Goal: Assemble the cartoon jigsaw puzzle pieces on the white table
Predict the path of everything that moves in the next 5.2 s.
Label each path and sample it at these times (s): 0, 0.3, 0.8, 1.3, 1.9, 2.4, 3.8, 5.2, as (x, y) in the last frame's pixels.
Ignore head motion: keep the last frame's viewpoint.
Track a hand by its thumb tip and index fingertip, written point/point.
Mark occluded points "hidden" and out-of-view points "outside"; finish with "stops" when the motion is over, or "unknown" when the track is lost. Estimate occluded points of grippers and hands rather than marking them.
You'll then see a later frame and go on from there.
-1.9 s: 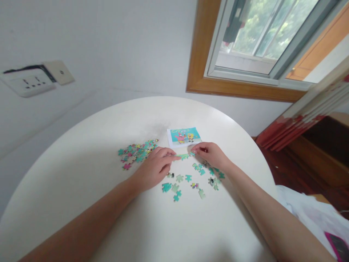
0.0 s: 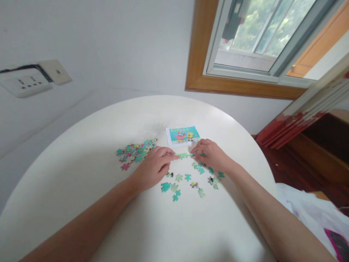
green and teal puzzle piece: (192, 156) (192, 154) (192, 155) (195, 156) (214, 147) hidden hidden hidden
pinkish-green puzzle piece: hidden hidden hidden hidden (208, 161) (204, 159) (190, 151) (192, 151)
right hand: (195, 157)/(191, 153) (196, 155)/(191, 152) (201, 151)/(194, 151) (196, 157)/(193, 154) (216, 147)/(214, 148) (209, 164)/(201, 162) (197, 151)/(189, 152) (203, 147)/(199, 149)

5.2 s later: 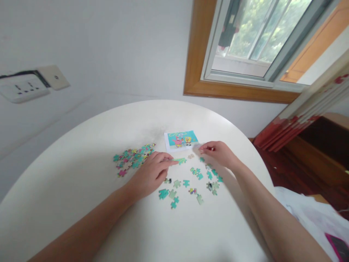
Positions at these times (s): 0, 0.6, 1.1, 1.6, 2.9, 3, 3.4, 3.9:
pinkish-green puzzle piece: (191, 156) (200, 155) (205, 154) (205, 154) hidden hidden hidden hidden
light green puzzle piece: hidden hidden (208, 167) (208, 161) (189, 160) stops
right hand: (202, 152)/(198, 154) (201, 155)/(198, 156) (211, 168)/(213, 167) (212, 162)/(206, 161) (195, 161)/(189, 157) stops

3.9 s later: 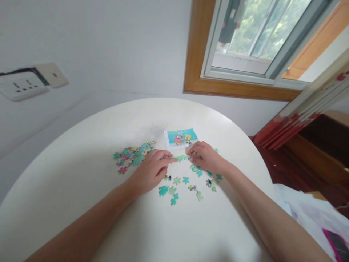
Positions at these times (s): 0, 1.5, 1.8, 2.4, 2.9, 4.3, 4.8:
right hand: (191, 159)/(189, 156) (191, 159)/(189, 156) (190, 160)/(188, 155) (194, 158)/(189, 159) (197, 157)/(190, 158) (198, 166)/(196, 166) (198, 166)/(194, 167)

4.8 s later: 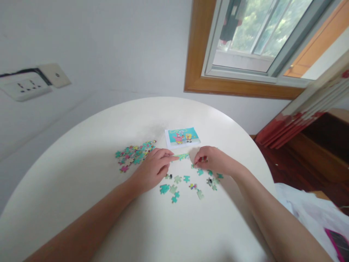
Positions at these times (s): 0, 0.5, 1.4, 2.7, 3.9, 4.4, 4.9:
green and teal puzzle piece: (217, 149) (217, 149) (217, 149) (217, 150) (190, 153) stops
right hand: (199, 164)/(195, 166) (219, 171)/(214, 173) (210, 178)/(206, 177) (222, 151)/(218, 150) (193, 152)/(195, 155) (196, 150)/(194, 151) (195, 156)/(192, 156)

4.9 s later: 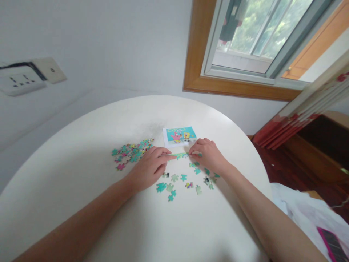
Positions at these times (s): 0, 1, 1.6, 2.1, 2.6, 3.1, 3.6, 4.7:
green and teal puzzle piece: (191, 164) (191, 164) (191, 164) (191, 164) (196, 165) (194, 150) (193, 152) (192, 153)
right hand: (193, 155)/(190, 155) (211, 141)/(206, 141) (210, 157)/(204, 158) (200, 166)/(194, 166) (201, 167)/(199, 167) (198, 150)/(194, 150) (194, 151)/(193, 152) (206, 148)/(199, 149)

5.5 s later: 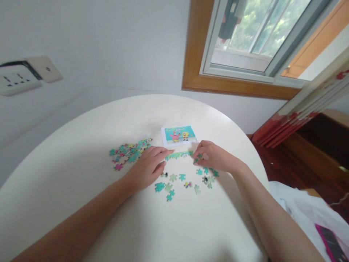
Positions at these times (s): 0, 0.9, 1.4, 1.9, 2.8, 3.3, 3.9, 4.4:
pinkish-green puzzle piece: hidden (202, 151) (197, 150) (197, 148) (195, 152) stops
right hand: (198, 162)/(194, 160) (203, 156)/(201, 154) (204, 152)/(200, 152) (200, 149)/(199, 148) (199, 148)/(196, 148) (201, 153)/(195, 154) (200, 153)/(195, 151) (204, 152)/(197, 152)

